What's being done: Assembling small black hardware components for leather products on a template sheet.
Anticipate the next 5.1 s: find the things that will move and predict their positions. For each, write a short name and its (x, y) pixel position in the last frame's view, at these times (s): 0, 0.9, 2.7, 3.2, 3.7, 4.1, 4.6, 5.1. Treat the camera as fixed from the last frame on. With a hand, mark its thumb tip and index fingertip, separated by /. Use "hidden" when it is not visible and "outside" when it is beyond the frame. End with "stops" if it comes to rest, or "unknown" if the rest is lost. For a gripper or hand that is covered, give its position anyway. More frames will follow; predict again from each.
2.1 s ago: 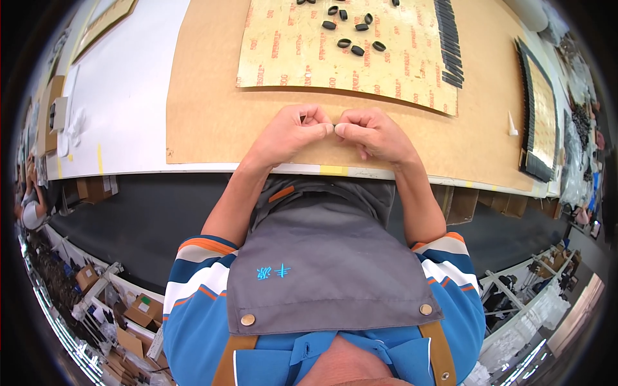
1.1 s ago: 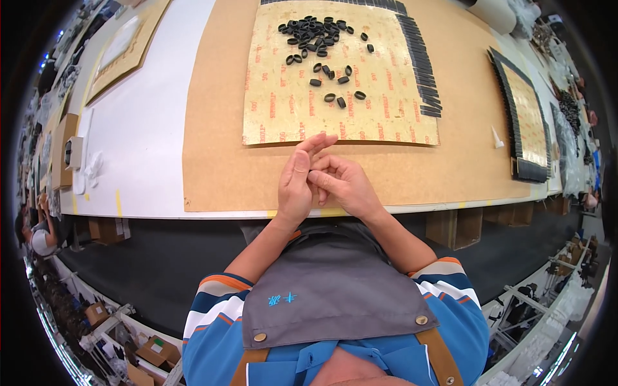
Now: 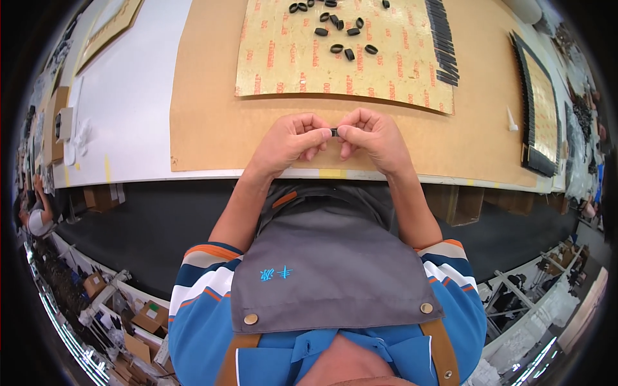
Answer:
left hand: (329, 134)/(328, 136) (330, 133)/(326, 137) (329, 134)/(326, 138) (330, 136)/(326, 140) (329, 143)/(325, 144) (328, 145)/(325, 145) (327, 146)/(324, 147) (327, 138)/(330, 131)
right hand: (341, 130)/(341, 131) (354, 132)/(345, 126) (339, 130)/(342, 130) (338, 132)/(342, 132) (338, 140)/(342, 136) (343, 145)/(341, 136) (339, 145)/(344, 152) (341, 134)/(342, 152)

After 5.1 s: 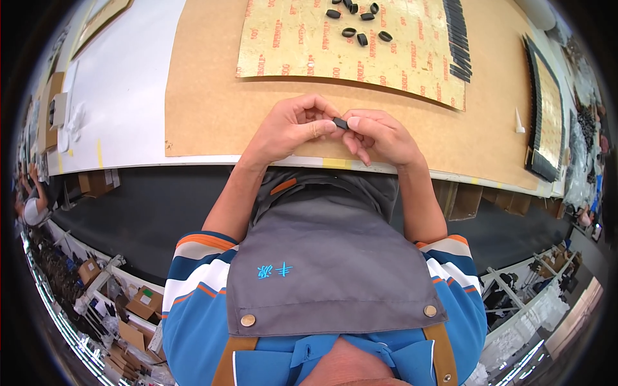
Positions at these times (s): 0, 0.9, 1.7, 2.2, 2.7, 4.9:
small black leather loop: (340, 123) (351, 15) stops
left hand: (333, 126)/(336, 118) (327, 121)/(331, 111) (326, 118)/(329, 110) (330, 115)/(332, 107) (371, 117)/(380, 103) (405, 51)/(412, 62)
right hand: (348, 122)/(348, 141) (470, 74)/(468, 83) (476, 71)/(473, 78) (462, 62)/(459, 65) (465, 65)/(461, 69) (461, 44)/(459, 48)

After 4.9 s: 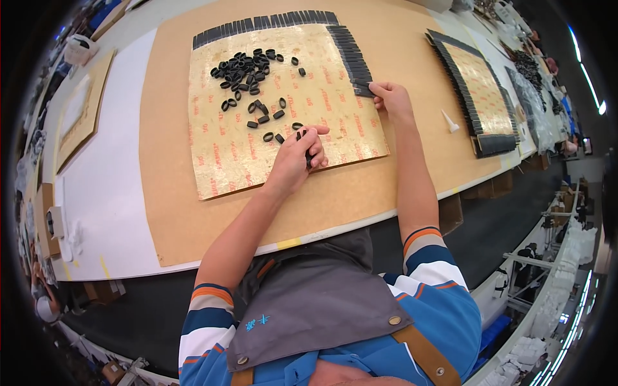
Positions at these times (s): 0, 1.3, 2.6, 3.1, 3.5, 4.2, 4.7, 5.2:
bunch of black leather strips: (306, 150) (254, 162) (262, 206) (264, 208) (265, 208) (271, 206) stops
small black leather loop: hidden (316, 172) (285, 200) (288, 210) stops
left hand: (315, 129)/(327, 133) (275, 157)/(288, 159) (282, 200)/(284, 201) (287, 209)/(285, 213) stops
right hand: (371, 86)/(371, 90) (326, 171)/(327, 171) (294, 196)/(294, 194) (295, 206)/(294, 205) (294, 207)/(295, 206) (303, 206)/(300, 205) (298, 205)/(299, 203) (298, 205)/(299, 203)

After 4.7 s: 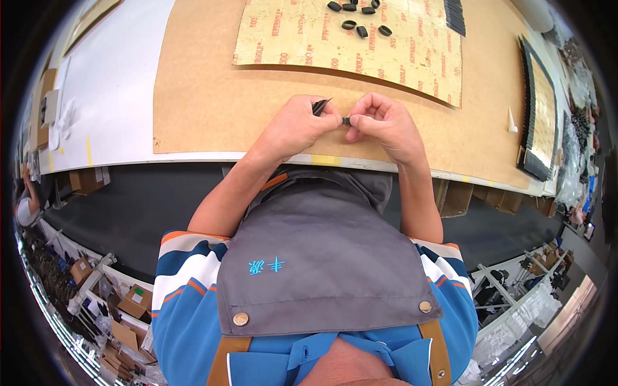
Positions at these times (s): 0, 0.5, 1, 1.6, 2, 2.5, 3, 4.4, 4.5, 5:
bunch of black leather strips: (320, 107) (320, 107) (320, 108) (321, 113) (332, 111) (316, 93) (305, 85) (307, 110) stops
small black leather loop: (346, 121) (345, 120) (345, 119) (352, 126) hidden hidden hidden (334, 17) stops
right hand: (353, 119)/(354, 117) (353, 119)/(354, 117) (351, 118)/(354, 117) (361, 115)/(361, 124) (356, 121)/(364, 139) (351, 106)/(356, 123) (325, 99)/(330, 101) (352, 101)/(353, 100) (349, 102)/(350, 101) (345, 112)/(346, 111)

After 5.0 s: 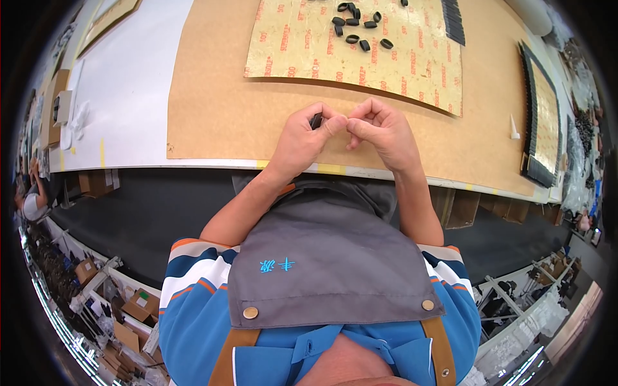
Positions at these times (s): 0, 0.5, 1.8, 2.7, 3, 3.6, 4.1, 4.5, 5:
bunch of black leather strips: (316, 121) (319, 118) (324, 121) (319, 125) (318, 126) (305, 122) (314, 118) (314, 116) (308, 110)
small black leather loop: (347, 120) (345, 130) (346, 132) (347, 135) (343, 136) (356, 66) (365, 14) stops
small black leather loop: hidden hidden hidden hidden hidden hidden hidden (332, 101) (340, 112)
left hand: (343, 118)/(338, 126) (341, 129)/(336, 134) (339, 131)/(335, 136) (339, 134)/(333, 139) (338, 136)/(332, 141) (325, 109)/(336, 117) (329, 100)/(346, 88) (329, 102)/(343, 93) (334, 109)/(329, 114)
right hand: (350, 121)/(351, 120) (351, 128)/(354, 128) (353, 131)/(356, 128) (362, 125)/(358, 131) (350, 137)/(357, 151) (362, 77)/(366, 92) (327, 117)/(330, 120) (333, 112)/(337, 113) (347, 112)/(344, 110)

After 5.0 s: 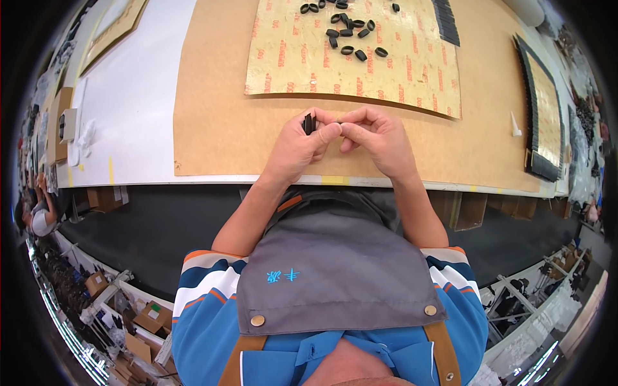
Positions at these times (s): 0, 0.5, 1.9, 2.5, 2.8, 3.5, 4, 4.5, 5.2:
small black leather loop: (340, 124) (341, 135) (350, 133) (344, 137) (344, 137) (346, 138) (347, 139) (341, 138) (333, 60)
left hand: (334, 122)/(329, 126) (335, 132)/(330, 137) (334, 132)/(333, 137) (337, 136)/(331, 144) (335, 137)/(331, 144) (335, 137)/(332, 143) (338, 138)/(334, 143) (338, 140)/(334, 143) (303, 97)/(324, 89)
right hand: (346, 124)/(344, 122) (348, 131)/(345, 131) (364, 133)/(356, 127) (349, 135)/(352, 134) (349, 136)/(353, 134) (348, 136)/(352, 134) (356, 125)/(356, 130) (346, 139)/(348, 155) (340, 107)/(343, 110)

